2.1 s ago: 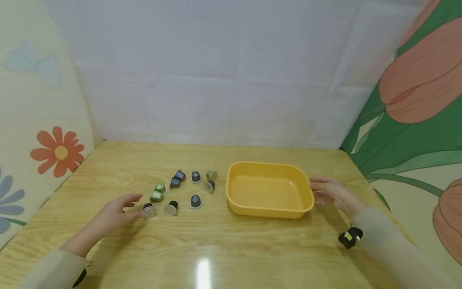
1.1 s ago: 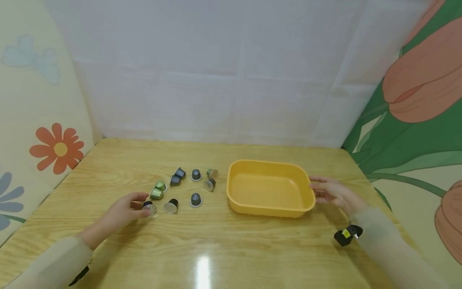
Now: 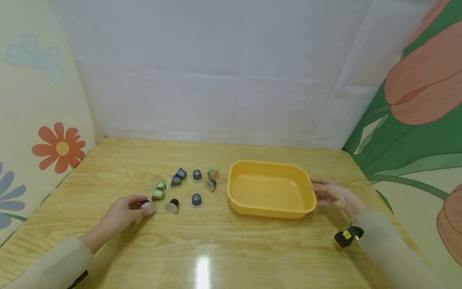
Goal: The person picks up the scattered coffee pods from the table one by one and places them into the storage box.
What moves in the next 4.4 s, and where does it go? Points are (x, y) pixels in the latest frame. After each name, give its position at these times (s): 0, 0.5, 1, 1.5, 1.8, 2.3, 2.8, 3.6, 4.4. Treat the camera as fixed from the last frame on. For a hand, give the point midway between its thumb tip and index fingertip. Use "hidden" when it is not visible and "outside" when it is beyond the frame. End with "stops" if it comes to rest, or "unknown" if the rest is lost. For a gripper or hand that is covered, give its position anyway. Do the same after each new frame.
purple coffee pod: (148, 206) (150, 200) (159, 198) (168, 192) (175, 187) (186, 185) (196, 186) (210, 186) (221, 186)
left hand: (142, 205) (145, 197) (155, 196) (164, 190) (172, 184) (181, 183) (191, 184) (205, 183) (216, 184)

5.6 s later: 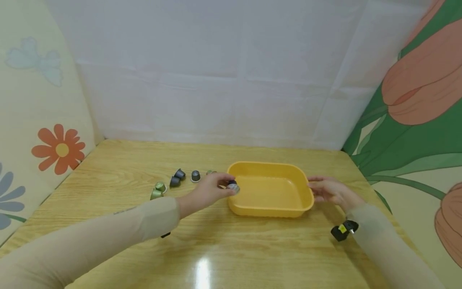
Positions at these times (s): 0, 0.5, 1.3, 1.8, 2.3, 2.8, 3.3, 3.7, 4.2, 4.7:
purple coffee pod: (232, 188) (240, 188) (248, 190) (249, 192) (250, 192) (270, 180) stops
left hand: (227, 185) (235, 186) (243, 188) (244, 191) (246, 192) (243, 191) (228, 186) (212, 184) (198, 186) (188, 191)

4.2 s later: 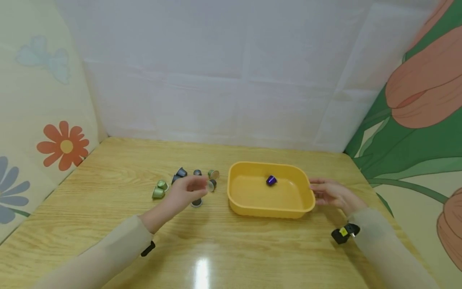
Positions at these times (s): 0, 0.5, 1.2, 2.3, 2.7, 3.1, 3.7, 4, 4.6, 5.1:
black coffee pod: hidden hidden hidden (170, 204) (172, 205) (174, 205) (180, 196) (186, 193) (200, 192) (210, 186)
left hand: (200, 185) (190, 189) (175, 194) (168, 202) (169, 203) (171, 202) (175, 193) (182, 189) (196, 190) (205, 184)

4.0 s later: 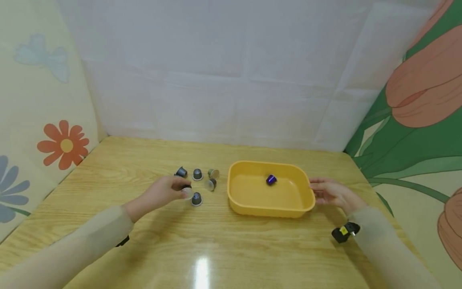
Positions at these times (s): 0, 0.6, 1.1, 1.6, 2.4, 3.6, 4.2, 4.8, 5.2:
black coffee pod: (186, 192) (200, 191) (209, 186) (219, 183) (237, 182) (260, 183) (269, 184) (278, 187) (285, 191)
left hand: (182, 188) (196, 189) (204, 184) (214, 179) (232, 179) (256, 181) (265, 183) (274, 186) (282, 190)

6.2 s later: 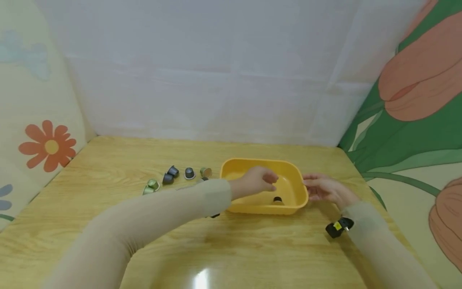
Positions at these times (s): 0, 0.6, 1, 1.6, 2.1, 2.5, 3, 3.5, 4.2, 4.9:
left hand: (270, 184) (252, 178) (237, 176) (218, 180) (205, 185) (196, 188) (187, 191) (185, 191) (184, 195) (185, 198)

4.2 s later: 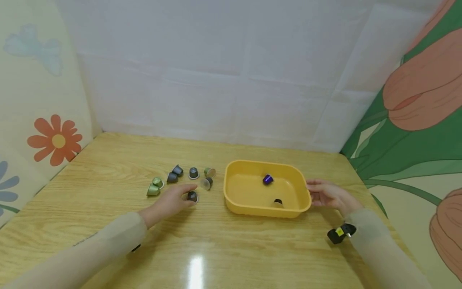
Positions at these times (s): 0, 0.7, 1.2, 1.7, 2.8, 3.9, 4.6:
dark grey coffee pod: (192, 197) (192, 197) (195, 194) (203, 187) (223, 182) (241, 177) (251, 177)
left hand: (188, 194) (189, 197) (191, 192) (199, 186) (219, 180) (238, 176) (248, 176)

